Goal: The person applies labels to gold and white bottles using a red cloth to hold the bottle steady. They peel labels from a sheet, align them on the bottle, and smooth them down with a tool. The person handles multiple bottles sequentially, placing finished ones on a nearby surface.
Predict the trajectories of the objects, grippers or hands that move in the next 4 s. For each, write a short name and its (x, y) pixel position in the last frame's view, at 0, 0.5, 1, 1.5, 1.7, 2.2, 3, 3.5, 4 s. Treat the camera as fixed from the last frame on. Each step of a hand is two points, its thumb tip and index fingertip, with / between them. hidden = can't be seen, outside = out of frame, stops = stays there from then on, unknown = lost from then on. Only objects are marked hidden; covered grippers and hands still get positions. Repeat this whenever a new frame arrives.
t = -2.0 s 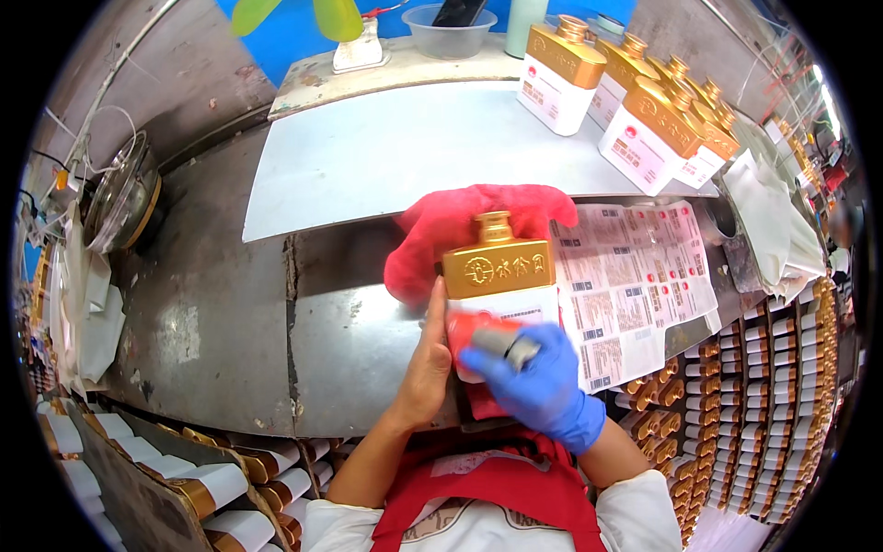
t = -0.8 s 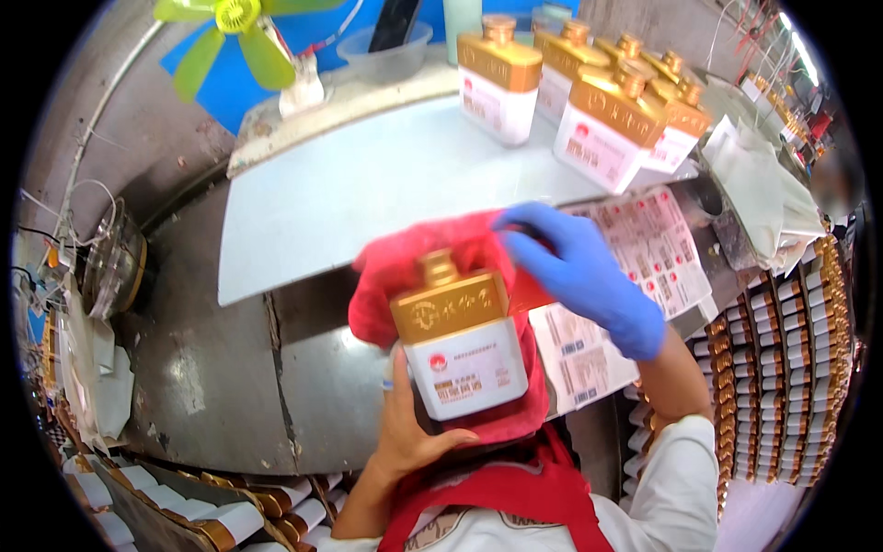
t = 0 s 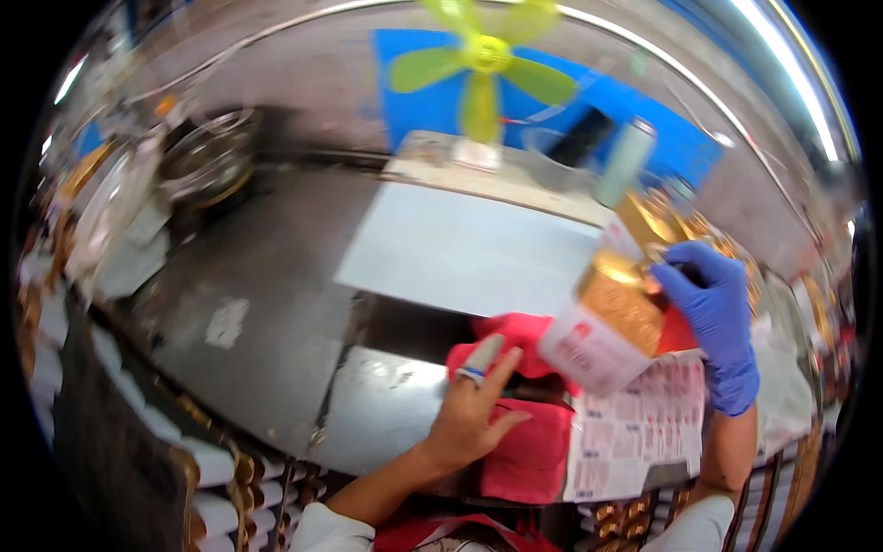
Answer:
gold and white bottle: (607, 322) (582, 214) (573, 226) (581, 234) stops
red plastic scraper: (676, 331) (617, 207) (602, 232) (643, 304) (661, 367) (690, 479) (599, 529) (590, 544) (596, 540)
left hand: (525, 413)/(516, 352) (233, 504)/(189, 481) unknown
right hand: (659, 269)/(668, 268) (603, 175)/(608, 180) (582, 184)/(583, 184) (621, 261)/(620, 254) (633, 330)/(630, 318) (698, 444)/(691, 441) (611, 500)/(609, 477) (608, 515)/(620, 508) (609, 507)/(605, 513)

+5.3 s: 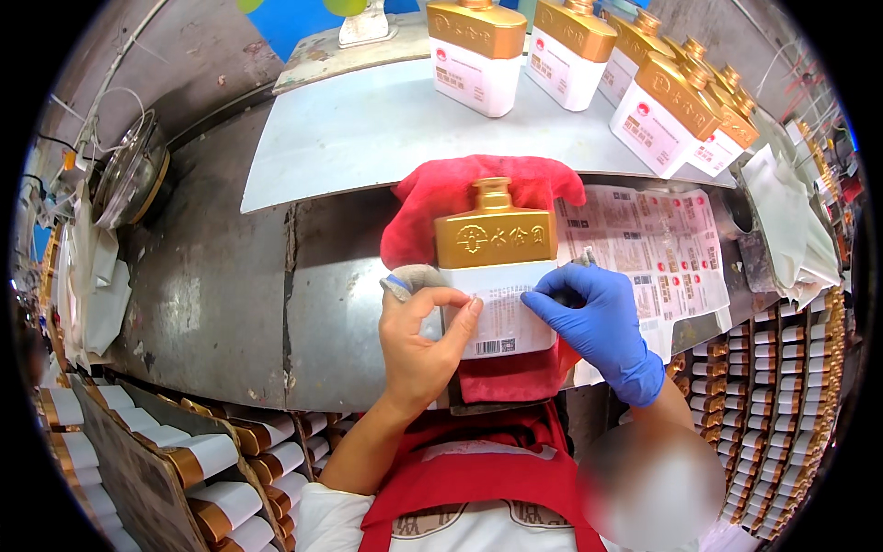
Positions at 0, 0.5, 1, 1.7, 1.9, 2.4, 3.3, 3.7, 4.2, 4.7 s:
left hand: (475, 306)/(462, 304) (467, 295)/(454, 287) (493, 302)/(436, 237) (490, 306)/(441, 245) (480, 307)/(436, 248) (476, 282)/(439, 230) (491, 291)/(449, 231) (492, 289)/(448, 227) (497, 286)/(436, 223) (486, 268)/(430, 215)
right hand: (533, 299)/(541, 293) (536, 282)/(546, 274) (519, 309)/(543, 255) (519, 299)/(548, 250) (511, 299)/(545, 254) (513, 298)/(541, 257) (514, 292)/(536, 263) (516, 290)/(537, 256) (510, 299)/(533, 253) (506, 285)/(534, 257)

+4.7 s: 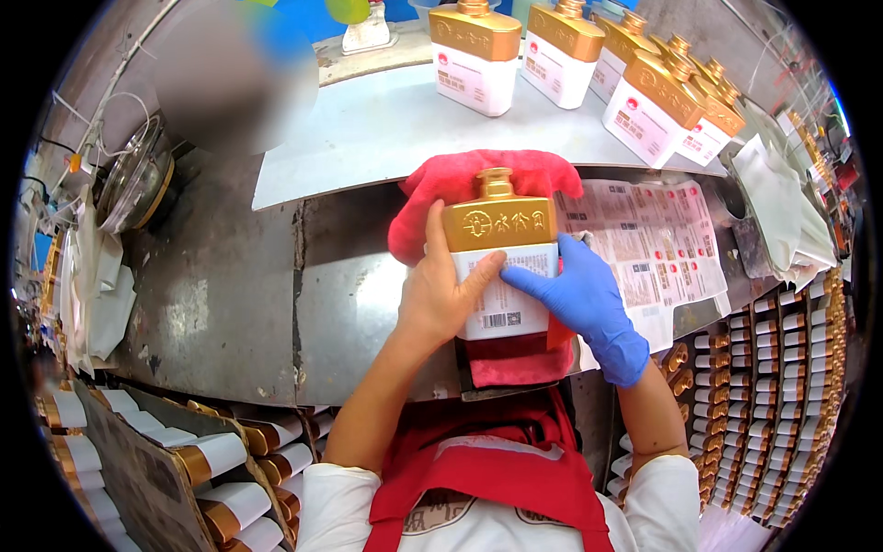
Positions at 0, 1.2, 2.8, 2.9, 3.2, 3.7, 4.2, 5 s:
red plastic scraper: (557, 331) (557, 341) (561, 335) (561, 336) (560, 332) (608, 307) (555, 284) (509, 264)
left hand: (492, 256)/(437, 209) (496, 292)/(446, 219) (500, 278)/(440, 207) (495, 282)/(439, 208) (500, 285)/(439, 209) (491, 287)/(437, 221) (469, 272)/(431, 223) (463, 303)/(432, 246)
right hand: (511, 271)/(536, 247) (513, 292)/(547, 234) (527, 273)/(539, 246) (528, 276)/(538, 247) (524, 273)/(537, 241) (604, 284)/(591, 270) (551, 287)/(569, 250) (519, 319)/(502, 306)

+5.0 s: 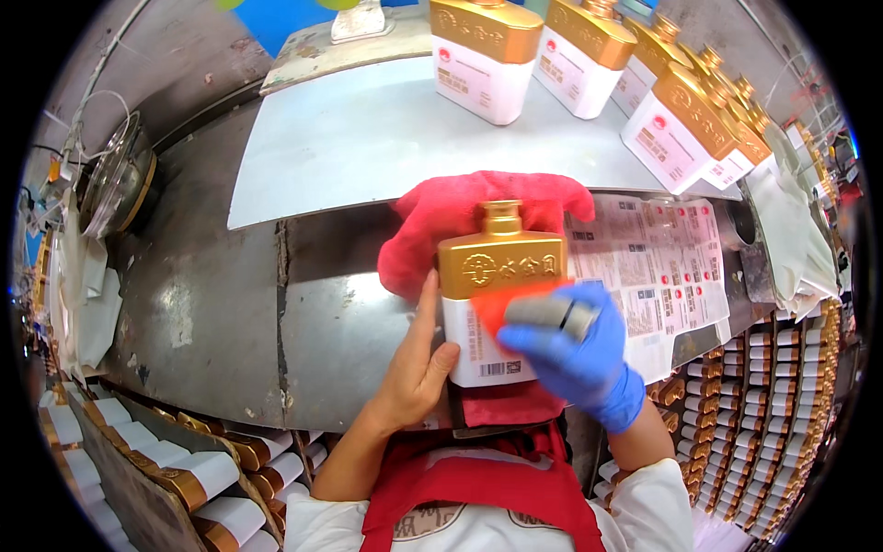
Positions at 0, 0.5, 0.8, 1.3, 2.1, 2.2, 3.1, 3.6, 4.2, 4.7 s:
gold and white bottle: (502, 295) (511, 292) (507, 296) (491, 305) (489, 308) (486, 308) (483, 309) (491, 305) (504, 302) (504, 302)
red plastic scraper: (510, 306) (469, 322) (522, 377) (589, 385) (700, 361) (702, 360) (709, 307) (717, 288) (673, 427) (603, 443)
clear label with barcode and text: (499, 342) (512, 336) (519, 333) hidden hidden hidden hidden hidden hidden hidden
clear label with red logo: hidden hidden hidden hidden (695, 308) (695, 308) (697, 290) (707, 282) (638, 356) (537, 440)
left hand: (457, 344)/(424, 276) (488, 382)/(432, 308) (495, 367)/(431, 295) (494, 374)/(473, 313) (487, 371)/(438, 309) (486, 371)/(437, 310) (481, 371)/(432, 314) (485, 368)/(441, 310) (552, 435)/(521, 347) (515, 452)/(512, 446)
right hand: (517, 364)/(501, 356) (484, 367)/(464, 356) (527, 428)/(508, 422) (569, 340)/(571, 302) (707, 322)/(714, 318) (706, 323)/(717, 319) (705, 277)/(712, 278) (715, 259)/(718, 257) (657, 385)/(658, 369) (560, 460)/(563, 384)

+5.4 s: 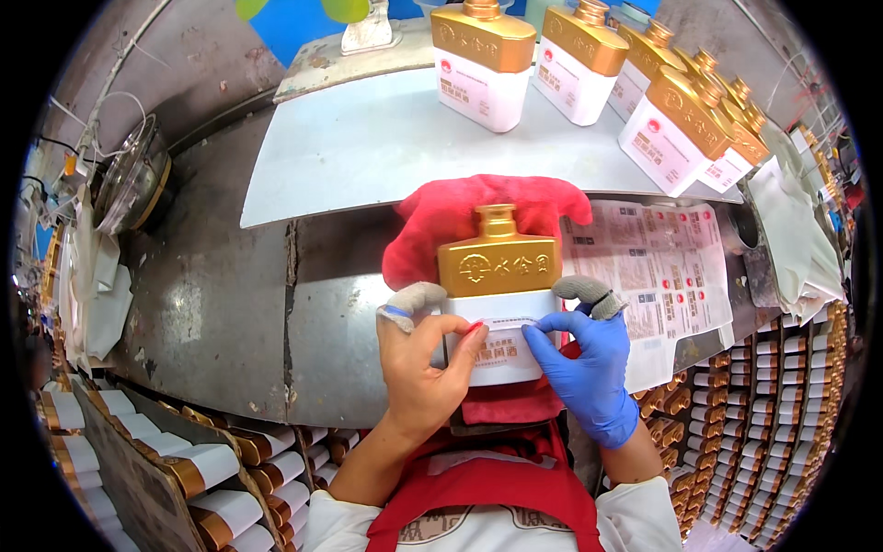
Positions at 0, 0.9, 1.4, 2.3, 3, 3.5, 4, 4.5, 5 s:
red plastic scraper: (568, 355) (563, 410) (560, 397) (578, 374) (569, 371) (576, 369) (574, 379) (561, 388) (559, 381)
left hand: (478, 332)/(462, 329) (486, 343)/(434, 275) (501, 348)/(435, 252) (486, 340)/(431, 262) (456, 324)/(426, 259) (484, 337)/(430, 261) (483, 328)/(428, 257) (483, 320)/(434, 250) (486, 312)/(427, 245)
right hand: (531, 332)/(543, 327) (538, 365)/(554, 331) (519, 353)/(558, 277) (552, 315)/(560, 272) (540, 315)/(562, 261) (554, 306)/(573, 258) (537, 325)/(562, 265) (524, 327)/(557, 268) (522, 321)/(554, 265)

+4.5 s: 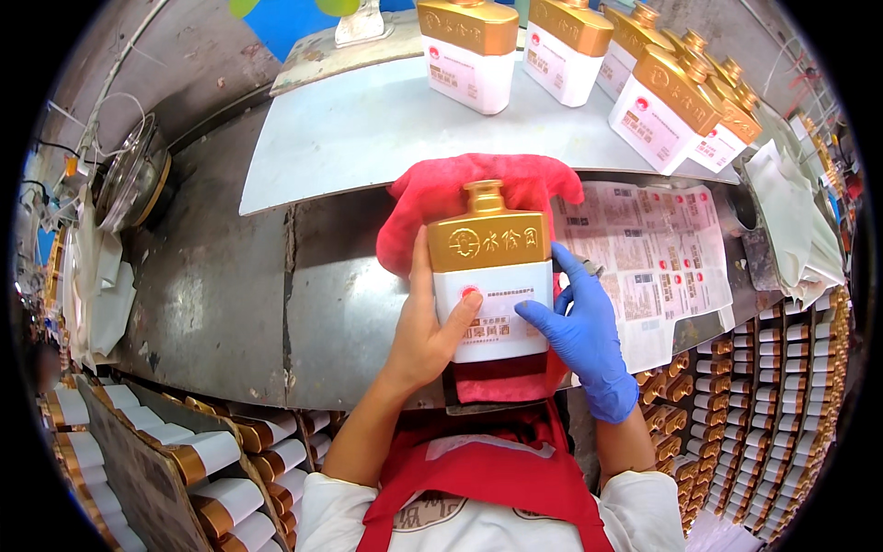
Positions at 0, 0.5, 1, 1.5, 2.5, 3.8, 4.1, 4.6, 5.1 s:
red plastic scraper: (556, 367) (554, 359) (555, 358) (560, 363) (592, 347) (562, 358) (614, 310) (546, 326) (529, 316)
right hand: (517, 304)/(550, 247) (515, 298)/(547, 243) (515, 297)/(543, 246) (517, 309)/(544, 258) (563, 287)/(563, 258) (526, 309)/(549, 257) (627, 258)/(600, 253) (544, 349)/(571, 292) (530, 337)/(545, 292)

